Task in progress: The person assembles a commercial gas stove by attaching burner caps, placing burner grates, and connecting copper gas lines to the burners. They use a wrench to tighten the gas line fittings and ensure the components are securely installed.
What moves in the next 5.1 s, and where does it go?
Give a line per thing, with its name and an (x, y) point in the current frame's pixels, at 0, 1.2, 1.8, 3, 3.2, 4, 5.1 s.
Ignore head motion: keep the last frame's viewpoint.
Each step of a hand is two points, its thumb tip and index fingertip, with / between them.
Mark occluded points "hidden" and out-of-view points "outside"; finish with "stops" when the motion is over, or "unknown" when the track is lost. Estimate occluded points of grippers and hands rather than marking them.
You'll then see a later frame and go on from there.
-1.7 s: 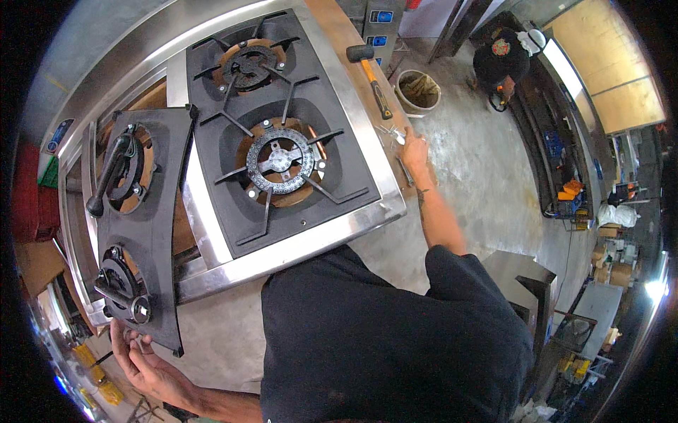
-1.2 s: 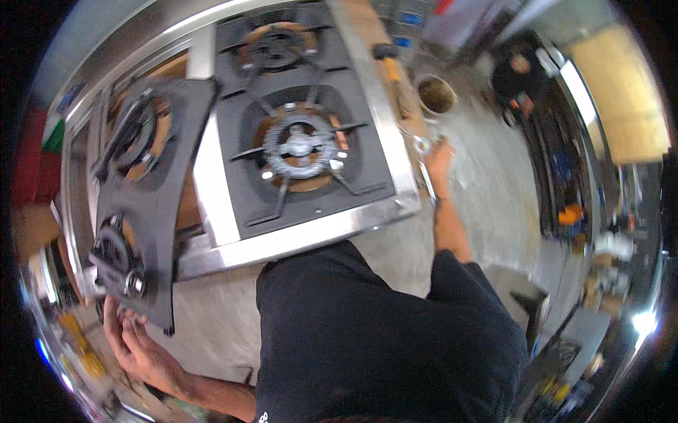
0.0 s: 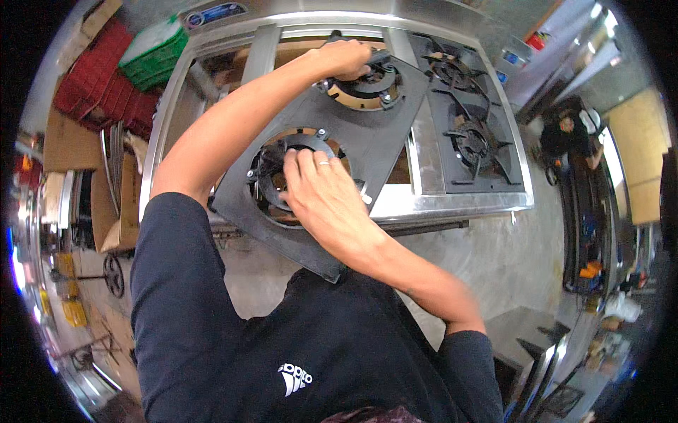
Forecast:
black double-burner plate: (328, 143) (312, 105) (318, 135) (315, 138) (313, 131) (315, 115) (267, 123)
left hand: (370, 70)/(359, 57) (247, 43)/(240, 57) (241, 123)/(252, 138) (261, 154)/(257, 131) (264, 155)/(255, 133) (324, 160)/(306, 152) (282, 162)/(266, 162)
right hand: (292, 187)/(289, 154) (405, 98)/(384, 96) (379, 86)/(365, 89) (369, 78)/(390, 78) (369, 77)/(388, 76) (301, 51)/(309, 39) (253, 62)/(263, 50)

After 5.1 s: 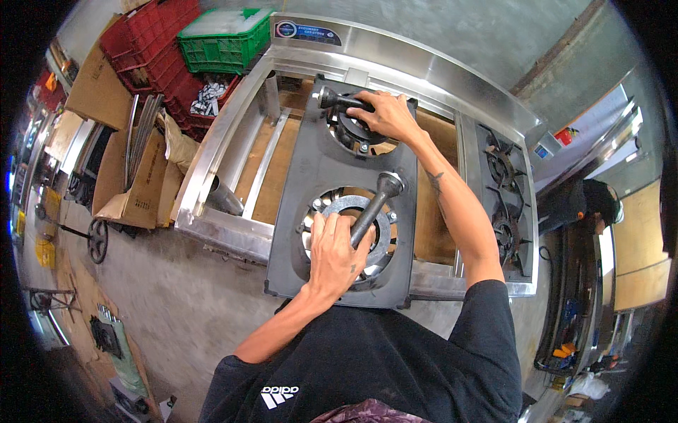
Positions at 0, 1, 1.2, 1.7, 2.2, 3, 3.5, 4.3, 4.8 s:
left hand: (368, 231)/(354, 226) (342, 216)/(317, 192) (388, 227)/(363, 205) (504, 236)/(505, 226) (495, 311)/(495, 302) outside/(312, 420) (276, 404)/(274, 401) (269, 193)/(268, 183) (285, 172)/(279, 187)
right hand: (349, 112)/(358, 101) (440, 298)/(434, 288) (465, 326)/(456, 325) (473, 318)/(470, 313) (457, 310)/(452, 313) (355, 339)/(351, 337) (292, 337)/(287, 336) (422, 191)/(434, 186) (409, 180)/(392, 190)

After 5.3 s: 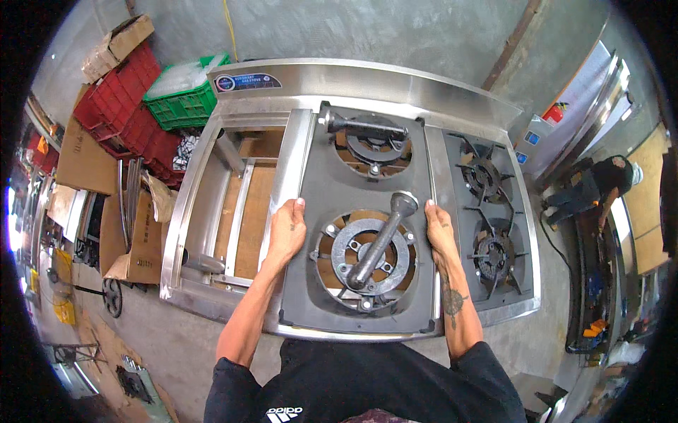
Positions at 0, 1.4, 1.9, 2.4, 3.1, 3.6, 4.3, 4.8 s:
black double-burner plate: (366, 206) (370, 212) (365, 208) (366, 212) (372, 210) (369, 209) (382, 205) (382, 205)
left hand: (299, 198)/(299, 211) (315, 213)/(311, 222) (307, 210)/(309, 218) (312, 210)/(309, 215) (327, 216)/(320, 218) (328, 231)/(321, 214) (177, 239)/(177, 235) (199, 215)/(198, 212)
right hand: (429, 200)/(416, 211) (423, 202)/(424, 203) (418, 206)/(419, 205) (425, 207)/(428, 193) (365, 238)/(356, 228) (378, 227)/(369, 219) (436, 223)/(452, 207) (439, 234)/(450, 218)

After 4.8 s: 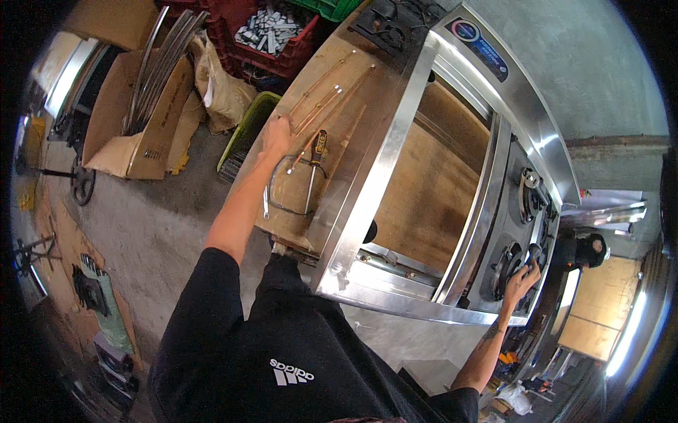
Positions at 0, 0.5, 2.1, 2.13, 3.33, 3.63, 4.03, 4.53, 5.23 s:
long copper gas pipe: (331, 112) (329, 111) (475, 222) (475, 222) (481, 212) (482, 222) (483, 226) (482, 233) (481, 236)
left hand: (291, 126)/(288, 119) (315, 134)/(308, 131) (474, 253)/(466, 247) (475, 252)/(467, 246) (480, 237)/(477, 232) (482, 247)/(479, 241) (481, 252)/(478, 244) stops
right hand: (528, 266)/(534, 259) (524, 267)/(534, 259) (352, 368)/(357, 366) (352, 368)/(356, 366) (344, 367)/(348, 366) stops

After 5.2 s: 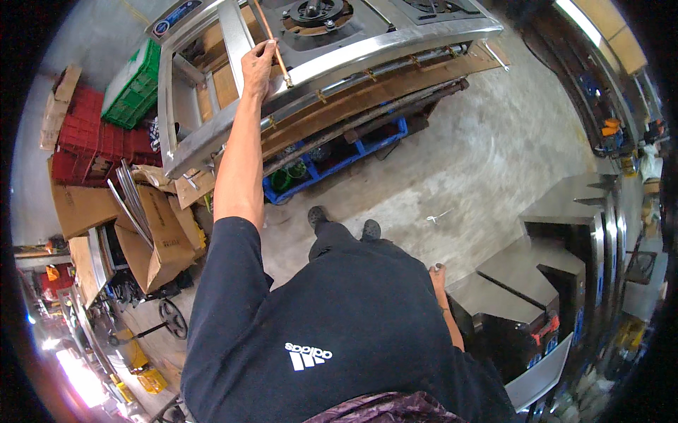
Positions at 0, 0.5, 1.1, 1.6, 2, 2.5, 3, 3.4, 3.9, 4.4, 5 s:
short copper gas pipe: hidden hidden hidden hidden hidden hidden hidden hidden (155, 147) (194, 130) (164, 108)
left hand: (273, 41)/(277, 40) (281, 39)/(285, 40) (284, 38)/(288, 42) (283, 39)/(286, 40) (282, 39)/(286, 42) (284, 40)/(287, 43) (282, 47)/(286, 52) (285, 46)/(281, 52) (142, 170)/(142, 168) (199, 136)/(201, 138) (168, 125)/(167, 127)
right hand: (431, 265)/(438, 262) (436, 263)/(443, 259) (437, 258)/(444, 253) (435, 258)/(441, 254) (434, 258)/(440, 255) (432, 257)/(438, 255) (432, 250)/(439, 246) (434, 246)/(438, 241) (422, 223)/(427, 218) (397, 261)/(405, 257) (379, 264)/(389, 261)

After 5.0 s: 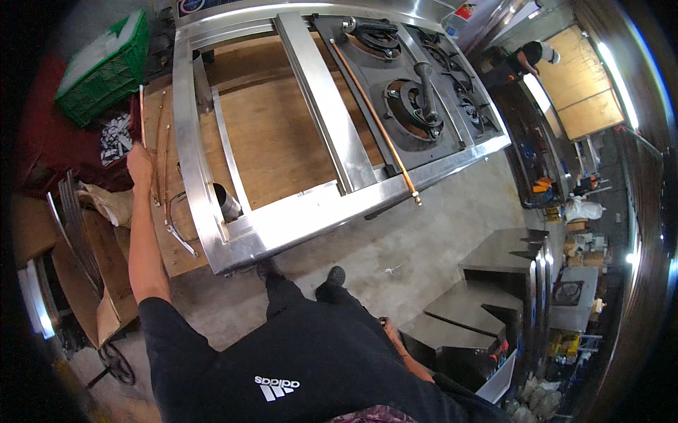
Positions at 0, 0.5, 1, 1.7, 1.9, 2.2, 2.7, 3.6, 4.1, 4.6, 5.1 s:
short copper gas pipe: (143, 122) (261, 79) (329, 78) (327, 73) (333, 74) (418, 115) (438, 112) (427, 103) (428, 108) (430, 115) (429, 115)
left hand: (145, 147)/(142, 149) (264, 67)/(260, 67) (336, 73)/(335, 73) (334, 65)/(330, 64) (340, 63)/(336, 62) (436, 119)/(428, 115) (451, 135)/(436, 126) (296, 161)/(283, 155) stops
right hand: (375, 321)/(380, 317) (397, 285)/(399, 280) (398, 297)/(402, 293) (402, 290)/(405, 286) (400, 294)/(402, 291) (421, 267)/(416, 267) (453, 154)/(446, 146) (448, 139)/(437, 132) stops

